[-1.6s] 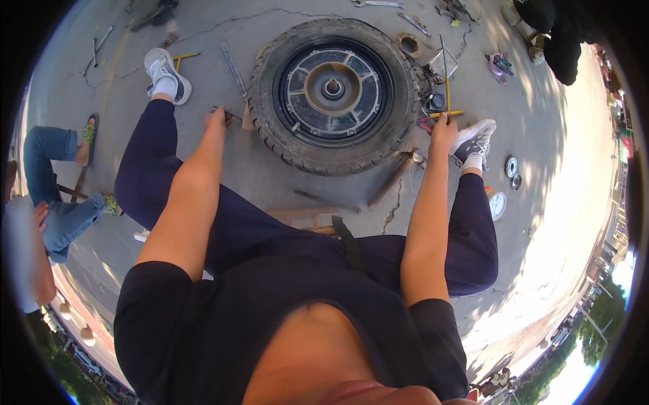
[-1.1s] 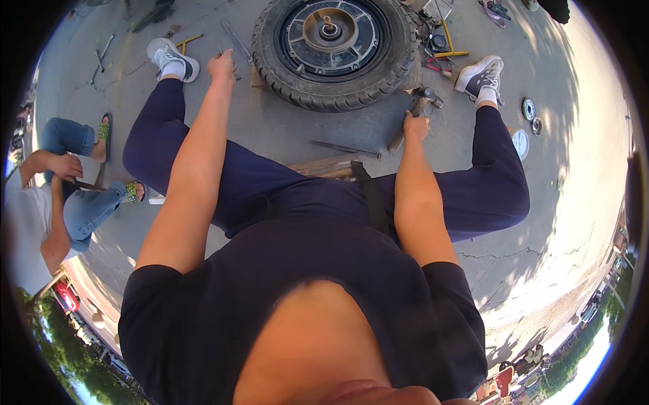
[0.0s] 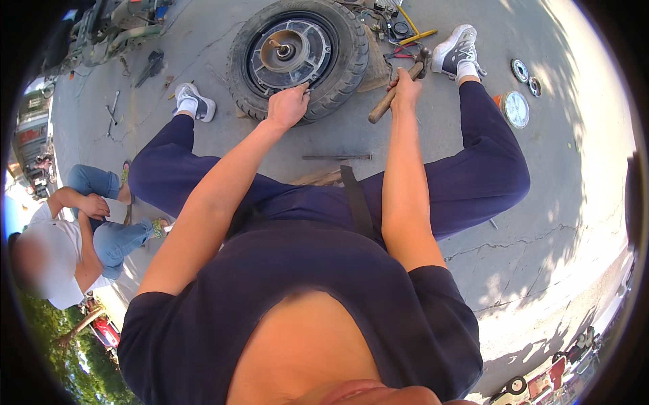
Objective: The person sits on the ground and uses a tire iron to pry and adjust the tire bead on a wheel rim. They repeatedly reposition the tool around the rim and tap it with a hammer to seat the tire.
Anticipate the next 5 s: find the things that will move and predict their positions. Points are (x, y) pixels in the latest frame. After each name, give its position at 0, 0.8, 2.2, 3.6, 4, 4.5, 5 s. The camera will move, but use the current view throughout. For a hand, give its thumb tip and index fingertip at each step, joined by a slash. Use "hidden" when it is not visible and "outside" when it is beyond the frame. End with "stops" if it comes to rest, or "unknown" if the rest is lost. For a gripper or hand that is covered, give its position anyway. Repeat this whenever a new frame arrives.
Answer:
wooden-handled ball-peen hammer: (402, 85) (300, 57) (301, 49) (301, 54) (274, 60) (277, 65) (271, 61)
thin metal hex key: (307, 90) (278, 66) stops
left hand: (306, 93)/(307, 85) (287, 67)/(274, 62) (282, 65)/(272, 57) (283, 66)/(274, 58) (274, 66)/(276, 58) stops
right hand: (399, 67)/(401, 72) (306, 53)/(312, 66) (303, 45)/(318, 54) (302, 49)/(319, 55) (281, 57)/(298, 67) stops

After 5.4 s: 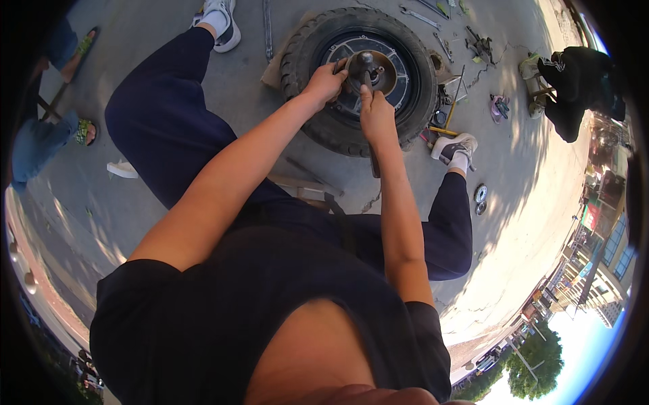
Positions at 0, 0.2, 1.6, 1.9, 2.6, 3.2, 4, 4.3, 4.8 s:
wooden-handled ball-peen hammer: (366, 93) (381, 90) (396, 95) (400, 92) (390, 96) (404, 164) (389, 179) stops
thin metal hex key: (340, 66) (340, 63) (338, 64) (337, 63) (338, 64) (311, 62) (277, 86) (275, 88) (293, 93)
left hand: (347, 69)/(348, 61) (350, 69)/(347, 58) (348, 69)/(344, 57) (347, 70)/(344, 58) (348, 69)/(345, 58) (321, 47)/(322, 49) (278, 66)/(286, 79) (277, 67)/(287, 79) (293, 73)/(301, 76)
right hand: (367, 85)/(370, 99) (380, 87)/(378, 100) (396, 84)/(390, 98) (397, 83)/(391, 95) (388, 85)/(388, 99) (412, 151)/(402, 161) (370, 320)/(373, 313) (374, 323)/(378, 304) (324, 231)/(331, 219)

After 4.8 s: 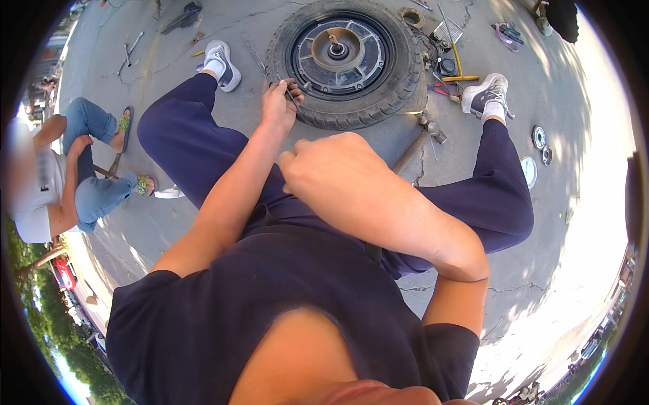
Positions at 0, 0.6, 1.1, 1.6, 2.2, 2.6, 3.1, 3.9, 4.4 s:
thin metal hex key: (291, 97) (344, 116) (361, 118) (389, 120) (393, 63) (393, 63) (389, 65) (393, 69) (394, 69)
small dark bolts: (297, 89) (345, 106) (345, 116) (364, 133) (365, 120) stops
left hand: (283, 81)/(292, 81) (331, 100)/(341, 101) (360, 111)/(366, 111) (373, 135)/(381, 114) (367, 123)/(373, 113) stops
right hand: (305, 188)/(310, 175) (353, 128)/(361, 127) (379, 117)/(379, 116) (402, 99)/(398, 100) (400, 64)/(396, 62) (403, 65)/(397, 63) (399, 66)/(395, 64) (400, 68)/(396, 66) (398, 68)/(402, 65)

